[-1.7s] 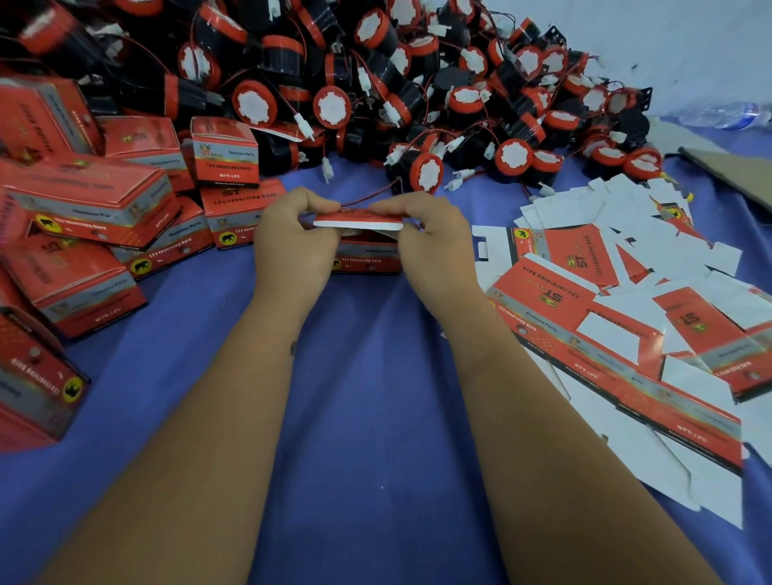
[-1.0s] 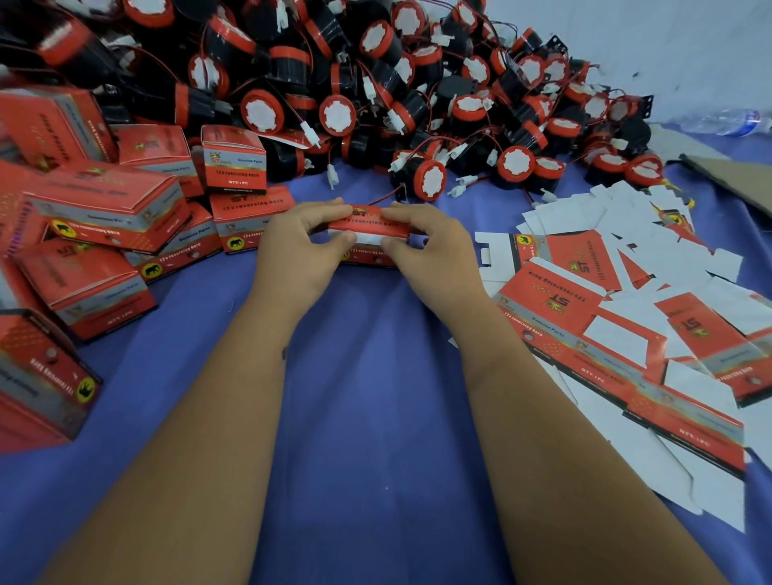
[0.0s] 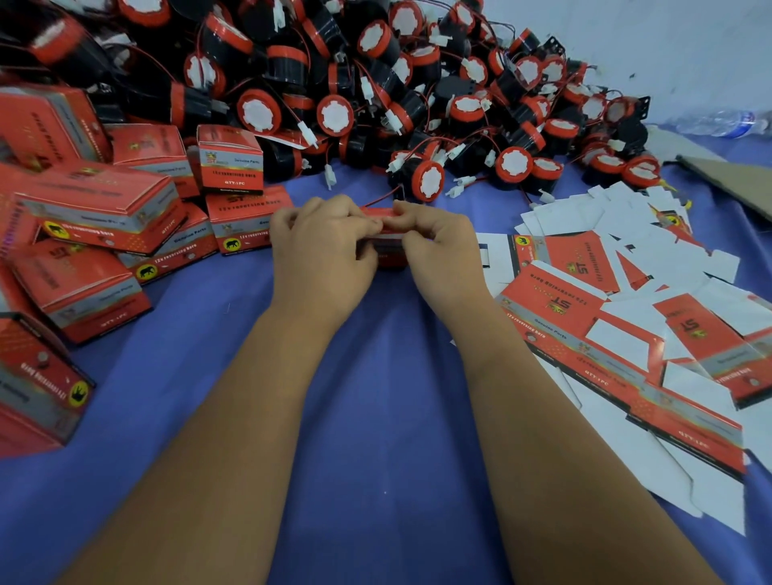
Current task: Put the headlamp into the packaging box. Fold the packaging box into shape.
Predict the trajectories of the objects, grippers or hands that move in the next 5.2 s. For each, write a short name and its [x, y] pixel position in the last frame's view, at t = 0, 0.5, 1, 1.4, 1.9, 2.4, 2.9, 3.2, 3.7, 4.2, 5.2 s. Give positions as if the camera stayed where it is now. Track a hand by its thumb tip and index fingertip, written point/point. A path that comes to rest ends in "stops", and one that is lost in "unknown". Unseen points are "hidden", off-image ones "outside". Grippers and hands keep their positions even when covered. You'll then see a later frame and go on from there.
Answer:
red packaging box: [380, 239] [376, 228] [370, 219] [320, 173] [131, 91] stops
red packaging box: [577, 332] [577, 332] [577, 332] [577, 332] [577, 332] [514, 277] [392, 225] [373, 189] [359, 172] [357, 174] [355, 198]
left hand: [363, 242]/[376, 223] [353, 248]/[378, 221] [373, 238]/[327, 153] [278, 161]/[252, 134] [256, 181]/[284, 170] [330, 216]/[349, 215] [374, 245]/[405, 224] [345, 222]/[288, 166] [384, 216]/[324, 168] [387, 232]/[266, 158] [327, 206]/[321, 164]
right hand: [410, 237]/[380, 217] [381, 247]/[385, 235] [385, 210]/[397, 191] [329, 158]/[331, 171] [321, 154]/[325, 143] [415, 188]/[437, 152] [429, 219]/[436, 198] [405, 243]/[418, 190] [396, 224]/[421, 165] [398, 238]/[414, 176] [364, 250]/[391, 176]

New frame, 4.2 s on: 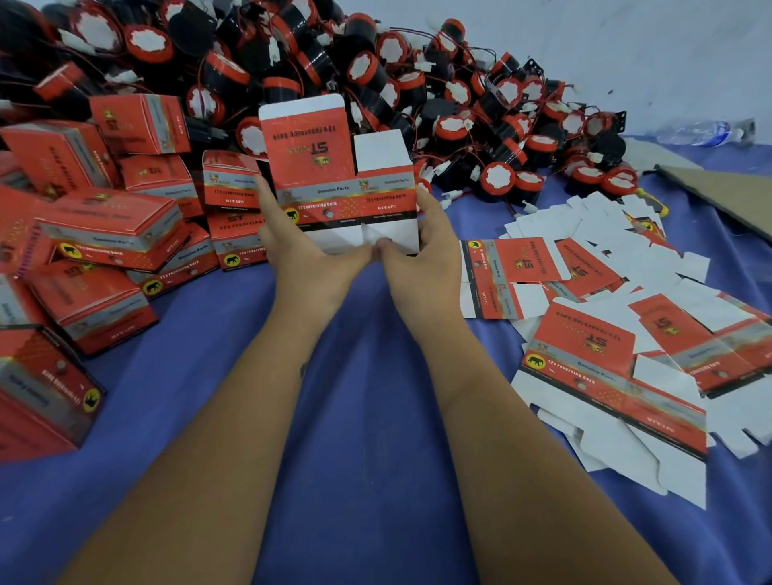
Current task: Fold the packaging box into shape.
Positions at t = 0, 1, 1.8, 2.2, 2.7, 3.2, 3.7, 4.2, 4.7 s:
red packaging box: [344, 193] [342, 214] [366, 235] [344, 223] [380, 230] [386, 232] [389, 240] [350, 225] [361, 234]
left hand: [377, 245]/[263, 180] [319, 222]/[313, 184] [373, 250]/[363, 179] [292, 187]/[327, 194] [308, 187]/[367, 183] [352, 205]/[358, 175] [366, 211]/[373, 189] [332, 212]/[328, 180] [334, 216]/[355, 206]
right hand: [387, 249]/[399, 192] [355, 261]/[379, 193] [375, 261]/[366, 215] [340, 241]/[382, 176] [388, 212]/[398, 203] [388, 212]/[391, 201] [407, 224]/[401, 201] [389, 210]/[376, 181] [385, 219]/[367, 198]

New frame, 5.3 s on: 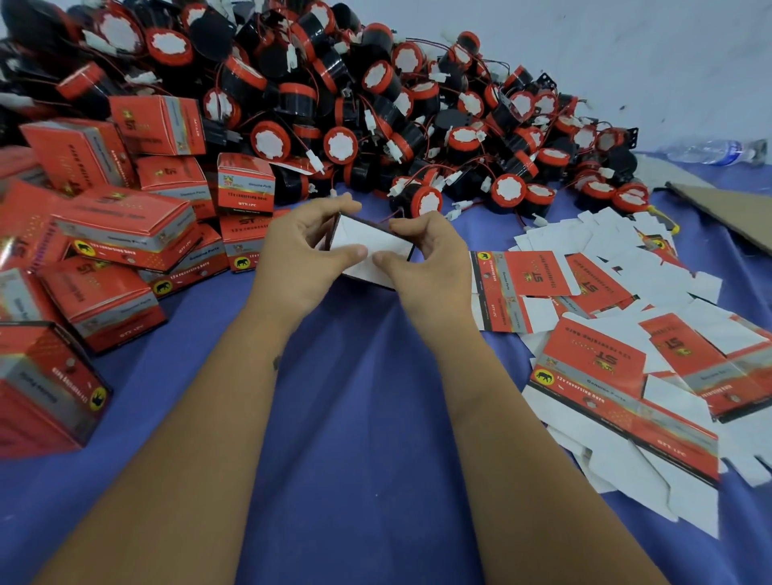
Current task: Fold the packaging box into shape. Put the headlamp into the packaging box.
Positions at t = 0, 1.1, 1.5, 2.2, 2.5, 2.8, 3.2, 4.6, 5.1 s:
red packaging box: [370, 251] [310, 188] [342, 194] [364, 230] [365, 234] [360, 243] stops
black and red headlamp: [422, 201] [420, 200] [516, 127] [363, 222] [363, 247] [345, 240] [349, 244] stops
left hand: [362, 253]/[359, 205] [332, 194]/[304, 192] [364, 217]/[337, 198] [362, 269]/[346, 233] [364, 268]/[346, 237] [353, 241]/[333, 206] [353, 243]/[340, 203] [359, 239]/[331, 187] [365, 241]/[314, 192]
right hand: [380, 252]/[391, 230] [406, 206]/[421, 206] [489, 155]/[525, 114] [359, 252]/[367, 223] [360, 247]/[363, 240] [424, 207]/[454, 201] [413, 190]/[414, 167] [384, 234]/[379, 231] [393, 242]/[391, 210]

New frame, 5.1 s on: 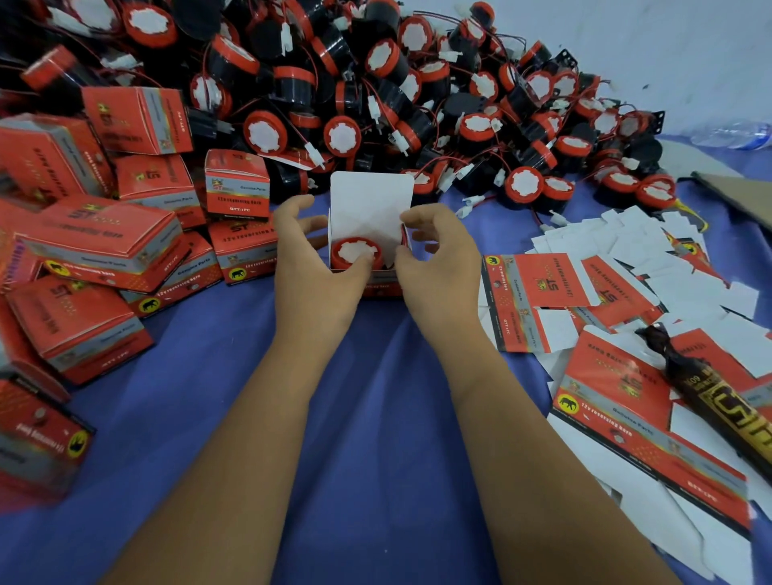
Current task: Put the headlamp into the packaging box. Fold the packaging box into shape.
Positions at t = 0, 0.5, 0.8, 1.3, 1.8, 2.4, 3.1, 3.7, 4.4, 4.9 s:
red packaging box: [369, 251] [371, 254] [370, 260] [367, 267] [364, 270] [366, 270] [368, 225] [109, 149] stops
red packaging box: [530, 298] [530, 298] [530, 298] [530, 298] [530, 298] [530, 298] [530, 298] [530, 298] [358, 293] [399, 271]
left hand: [370, 250]/[313, 197] [346, 243]/[355, 230] [346, 247]/[349, 217] [344, 278]/[349, 240] [342, 253]/[350, 239] [353, 285]/[349, 264] [289, 221]/[298, 209] [238, 219]/[267, 213] [328, 264]/[349, 240] [383, 292]/[365, 235]
right hand: [401, 250]/[399, 216] [386, 246]/[376, 240] [388, 256]/[391, 217] [381, 282]/[381, 248] [381, 258]/[378, 243] [393, 269]/[391, 270] [370, 248]/[387, 217] [269, 173]/[281, 129] [353, 304]/[378, 235] [425, 256]/[462, 213]

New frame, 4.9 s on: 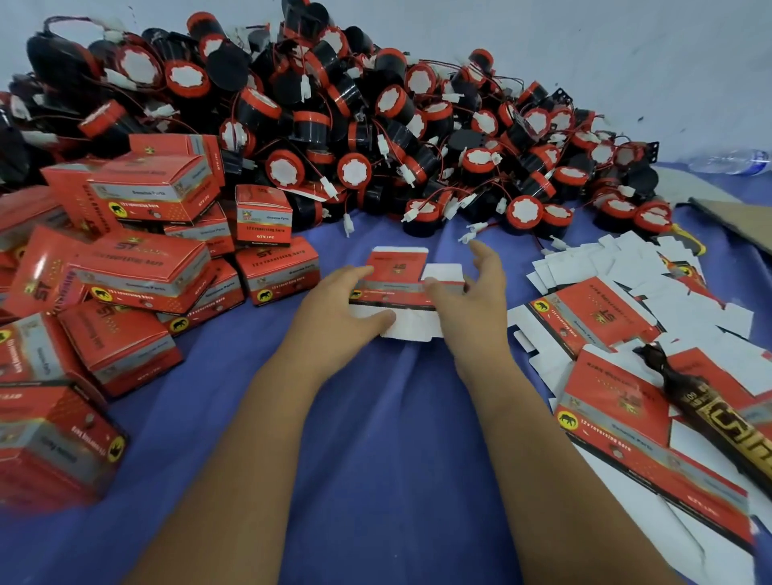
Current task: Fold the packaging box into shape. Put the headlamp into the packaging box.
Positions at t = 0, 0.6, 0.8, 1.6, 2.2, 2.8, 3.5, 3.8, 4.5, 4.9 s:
red packaging box: [407, 293] [391, 260] [386, 247] [359, 258] [386, 259] [381, 268] [371, 264] [375, 274] [389, 272] [350, 236]
left hand: [392, 312]/[375, 260] [388, 303]/[340, 216] [375, 281]/[323, 212] [316, 231]/[366, 227] [386, 262]/[366, 208] [346, 232]/[373, 229] [344, 248]/[345, 217] [354, 253]/[370, 260] [380, 259]/[379, 216] [368, 257]/[360, 243]
right hand: [431, 279]/[465, 240] [437, 252]/[445, 230] [422, 249]/[430, 217] [374, 305]/[379, 228] [387, 288]/[424, 208] [388, 264]/[387, 248] [396, 254]/[379, 232] [396, 260]/[385, 243] [393, 259]/[394, 242] [433, 218]/[417, 226]

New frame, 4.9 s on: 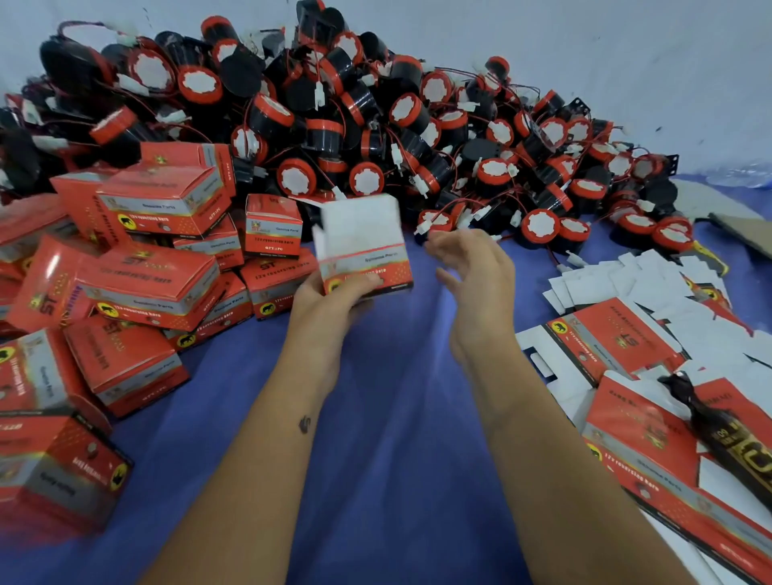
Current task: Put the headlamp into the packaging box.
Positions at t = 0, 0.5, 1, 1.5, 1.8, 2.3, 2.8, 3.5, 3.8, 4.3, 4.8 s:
red packaging box: [363, 251] [334, 241] [332, 242] [387, 265] [375, 262] [376, 277] [377, 281] [383, 279] [382, 279] [380, 282] [384, 297]
black and red headlamp: [434, 226] [429, 226] [436, 237] [385, 267] [365, 282] [365, 284] [361, 285] [365, 285] [366, 285] [369, 283] hidden
left hand: [381, 274]/[373, 259] [373, 265]/[339, 245] [378, 267]/[333, 252] [400, 316]/[384, 276] [381, 304]/[363, 259] [376, 281]/[363, 240] [372, 279]/[370, 244] [377, 283]/[373, 246] [377, 282]/[371, 243] [356, 261]/[357, 266] [356, 280]/[366, 258]
right hand: [451, 236]/[433, 245] [416, 242]/[436, 218] [405, 244]/[437, 221] [376, 284]/[392, 241] [368, 287]/[380, 282] [416, 234]/[445, 219] [389, 244]/[365, 244] [390, 271]/[388, 257] [393, 282]/[396, 254] [405, 268]/[396, 258] [412, 284]/[396, 266]

